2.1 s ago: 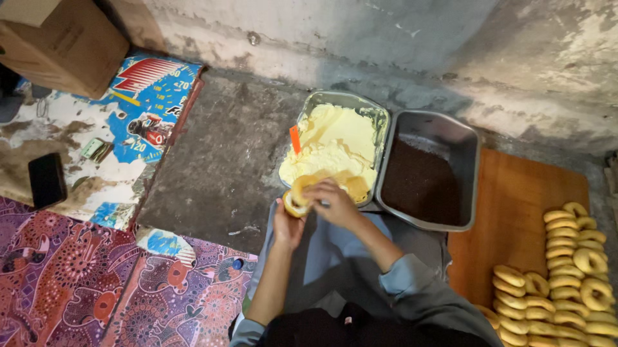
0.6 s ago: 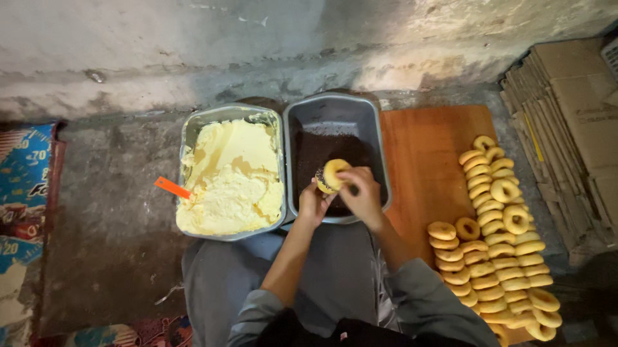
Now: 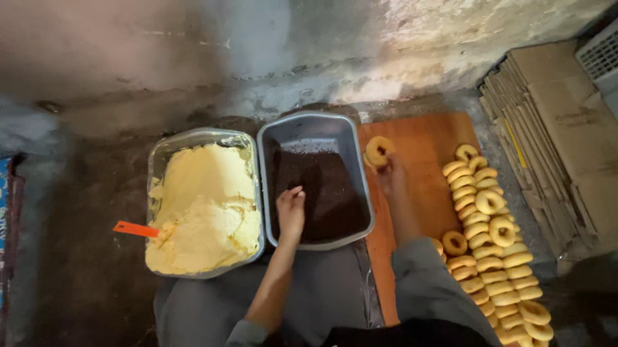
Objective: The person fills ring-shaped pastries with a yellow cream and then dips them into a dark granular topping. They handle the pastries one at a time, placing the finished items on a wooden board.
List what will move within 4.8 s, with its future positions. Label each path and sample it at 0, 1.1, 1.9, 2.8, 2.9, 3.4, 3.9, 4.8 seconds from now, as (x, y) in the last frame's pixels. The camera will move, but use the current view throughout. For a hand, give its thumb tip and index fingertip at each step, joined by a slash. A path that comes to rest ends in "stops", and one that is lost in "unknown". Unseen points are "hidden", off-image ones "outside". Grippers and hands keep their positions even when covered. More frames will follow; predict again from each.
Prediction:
golden ring doughnut: (380, 149) (364, 134) stops
golden ring doughnut: hidden (454, 161) (232, 256) (193, 244) (182, 272) (182, 268) (213, 249) (322, 201)
golden ring doughnut: hidden hidden (218, 269) (188, 280) (187, 287) (186, 286) (195, 276) (308, 209)
left hand: (302, 192)/(300, 187) (274, 224)/(277, 217) (215, 263)/(217, 255) (170, 286)/(183, 266) (170, 284)/(185, 264) (169, 284)/(183, 264) (183, 281)/(196, 262) (297, 207)/(308, 201)
right hand: (388, 153)/(381, 148) (449, 165)/(462, 154) (227, 257)/(228, 251) (191, 263)/(180, 254) (191, 288)/(176, 284) (192, 283)/(181, 278) (217, 274)/(210, 264) (330, 216)/(330, 204)

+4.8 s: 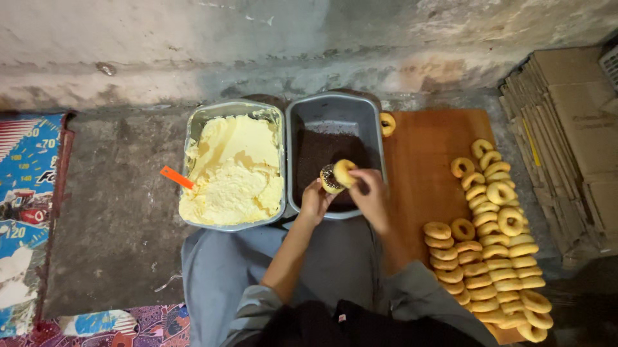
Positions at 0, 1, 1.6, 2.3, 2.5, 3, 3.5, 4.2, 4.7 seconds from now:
golden ring doughnut: (346, 173) (391, 150) (386, 149) stops
golden ring doughnut: (331, 179) (392, 156) (393, 158) hidden hidden hidden hidden hidden hidden
golden ring doughnut: hidden hidden (434, 231) (278, 226) (244, 203) (214, 213) (227, 199) (217, 235) (234, 197)
golden ring doughnut: hidden hidden hidden (273, 232) (240, 235) (214, 240) (212, 241) (213, 239) (217, 238)
left hand: (320, 179)/(330, 175) (301, 188)/(296, 182) (300, 206)/(298, 199) (259, 222)/(274, 215) (221, 236)/(235, 225) (198, 241)/(209, 228) (195, 245)/(206, 231) (200, 242)/(213, 227) (200, 246)/(212, 233)
right hand: (353, 184)/(354, 173) (395, 143)/(391, 146) (433, 223)/(440, 220) (280, 237)/(282, 220) (243, 220)/(235, 208) (216, 230)/(206, 226) (223, 216)/(215, 212) (224, 254)/(214, 247) (232, 211)/(224, 205)

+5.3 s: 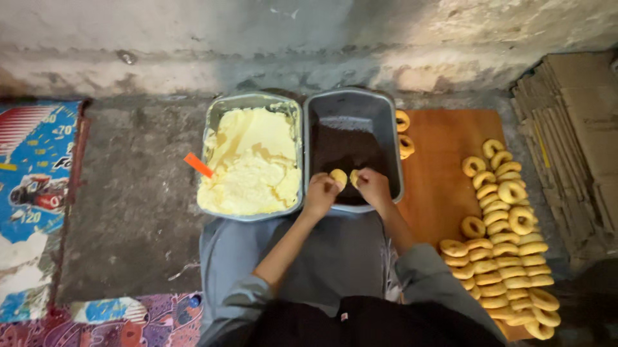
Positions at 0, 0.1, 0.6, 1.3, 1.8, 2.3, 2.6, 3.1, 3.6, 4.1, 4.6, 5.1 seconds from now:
golden ring doughnut: (356, 178) (366, 175) (351, 162) (410, 170) (403, 167) stops
golden ring doughnut: (337, 179) (343, 176) (343, 173) (409, 179) hidden hidden hidden hidden hidden hidden hidden hidden
golden ring doughnut: (472, 227) (472, 227) (472, 227) (472, 227) (475, 227) (442, 219) (417, 213) (306, 218) (235, 182) (236, 184) (240, 185) (242, 185)
golden ring doughnut: hidden hidden hidden hidden hidden hidden (404, 216) (298, 220) (235, 233) (225, 225) stops
left hand: (337, 184)/(333, 183) (342, 185)/(340, 179) (339, 170)/(346, 167) (339, 181)/(327, 166) (328, 187)/(319, 174) (326, 195)/(320, 184) (351, 209)/(353, 203) (286, 214)/(298, 202) (229, 231)/(235, 225) (202, 227)/(221, 214) (211, 230)/(220, 214) (208, 227)/(222, 213)
right hand: (360, 177)/(358, 173) (378, 172)/(372, 168) (360, 172)/(361, 161) (415, 162)/(407, 162) (450, 214)/(457, 213) (440, 232)/(445, 229) (405, 214)/(409, 209) (308, 216)/(313, 206) (243, 194)/(233, 186) (236, 200)/(227, 192) (236, 196)/(235, 190) (244, 198)/(235, 191)

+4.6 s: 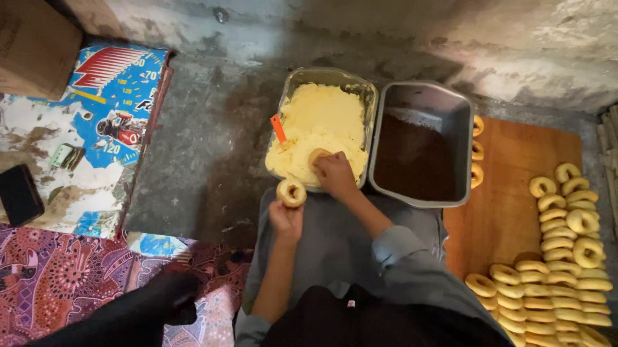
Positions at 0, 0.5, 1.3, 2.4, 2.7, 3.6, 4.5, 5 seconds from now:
golden ring doughnut: (320, 160) (323, 160) (426, 183) (475, 185) (479, 213) (467, 206) stops
golden ring doughnut: (291, 193) (294, 191) (393, 182) (461, 187) (471, 219) hidden hidden hidden
golden ring doughnut: hidden hidden hidden hidden hidden (499, 273) (339, 213) (308, 157)
golden ring doughnut: hidden hidden hidden hidden hidden hidden (326, 212) (280, 198)
left hand: (277, 197)/(288, 184) (278, 193)/(291, 183) (390, 182)/(391, 184) (423, 178)/(422, 174) (393, 180)/(390, 173) (383, 202)/(384, 195) (313, 199)/(337, 198) (257, 196)/(273, 188)
right hand: (313, 170)/(313, 164) (321, 173)/(314, 165) (421, 185)/(419, 179) (484, 193)/(479, 186) (487, 208)/(482, 204) (497, 256)/(503, 250) (344, 212)/(344, 200) (306, 172)/(299, 164)

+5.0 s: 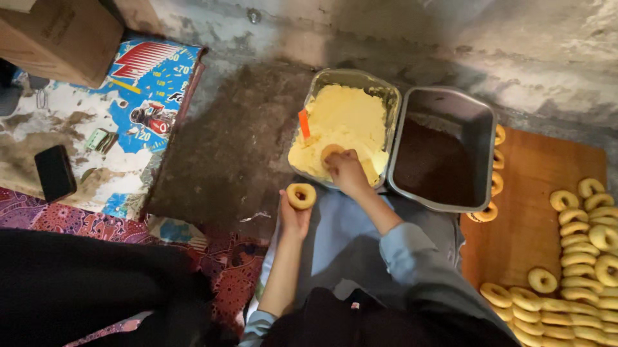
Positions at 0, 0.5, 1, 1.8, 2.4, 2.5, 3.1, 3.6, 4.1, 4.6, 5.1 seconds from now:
golden ring doughnut: (333, 156) (338, 166) (338, 167) (404, 181) (457, 193) (460, 188) (479, 199) (481, 249) (485, 242) stops
golden ring doughnut: (301, 196) (309, 193) (311, 191) (378, 197) (418, 175) (417, 177) (460, 197) (469, 254) (469, 239) stops
golden ring doughnut: (542, 280) (542, 280) (542, 280) (542, 280) (542, 280) (542, 280) (542, 280) (542, 280) (569, 297) (538, 284) (508, 273)
left hand: (280, 192)/(295, 186) (289, 192)/(306, 185) (295, 190)/(309, 182) (373, 193)/(383, 190) (422, 179)/(416, 181) (417, 174)/(424, 177) (443, 186)/(434, 174) (432, 187)/(422, 165) (420, 187)/(410, 169) (432, 203)/(425, 184) (467, 251)/(469, 247)
right hand: (330, 171)/(324, 163) (335, 177)/(331, 167) (335, 184)/(331, 173) (407, 190)/(409, 181) (480, 199)/(476, 192) (469, 194)/(473, 184) (492, 209)/(491, 200) (491, 247)/(488, 247) (537, 274)/(549, 279) (504, 278)/(509, 277) (501, 268)/(518, 263)

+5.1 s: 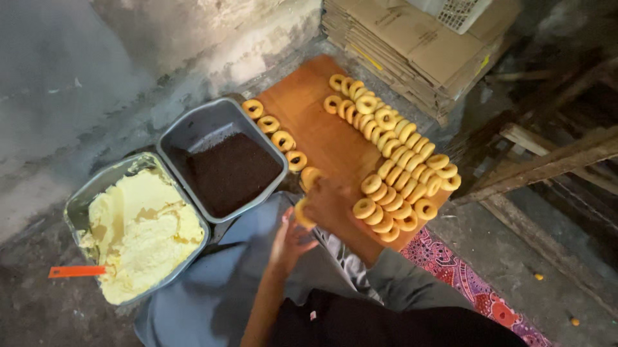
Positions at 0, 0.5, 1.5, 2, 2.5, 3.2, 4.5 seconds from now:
golden ring doughnut: (307, 210) (225, 268) (123, 324) (128, 298) (134, 297) (246, 187) (327, 212)
golden ring doughnut: (302, 218) (229, 275) (157, 322) (160, 316) (159, 313) (228, 204) (330, 219)
left hand: (284, 221)/(290, 212) (207, 275)/(224, 254) (136, 333)/(147, 313) (144, 330)/(148, 310) (140, 330)/(149, 306) (229, 207)/(224, 205) (211, 226)/(210, 220)
right hand: (309, 207)/(315, 192) (232, 259)/(232, 251) (145, 327)/(133, 321) (150, 302)/(136, 301) (156, 300)/(139, 301) (258, 180)/(251, 178) (330, 203)/(325, 205)

